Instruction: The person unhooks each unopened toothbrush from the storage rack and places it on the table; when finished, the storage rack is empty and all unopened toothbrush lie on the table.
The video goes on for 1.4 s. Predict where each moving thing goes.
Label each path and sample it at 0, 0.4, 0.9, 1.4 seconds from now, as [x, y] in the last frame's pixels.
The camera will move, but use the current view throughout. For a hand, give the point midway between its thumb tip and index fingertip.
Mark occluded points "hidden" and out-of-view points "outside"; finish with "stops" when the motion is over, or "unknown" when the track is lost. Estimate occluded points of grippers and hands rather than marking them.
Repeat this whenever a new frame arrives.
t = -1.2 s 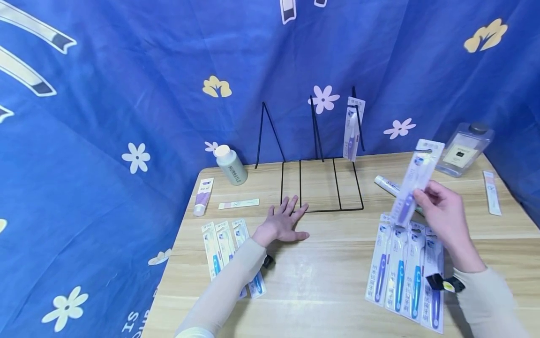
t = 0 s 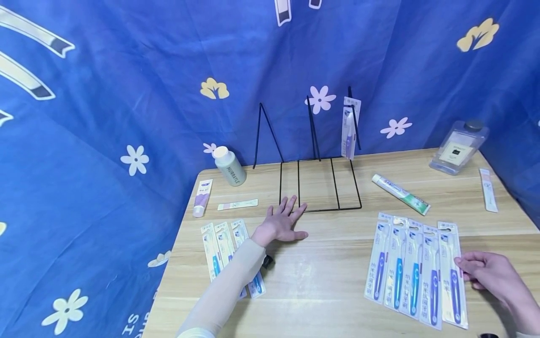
packaged purple toothbrush: [452, 274] [451, 273] [448, 286] [448, 286]
right hand: [446, 260] [447, 265] [425, 219] [358, 153]

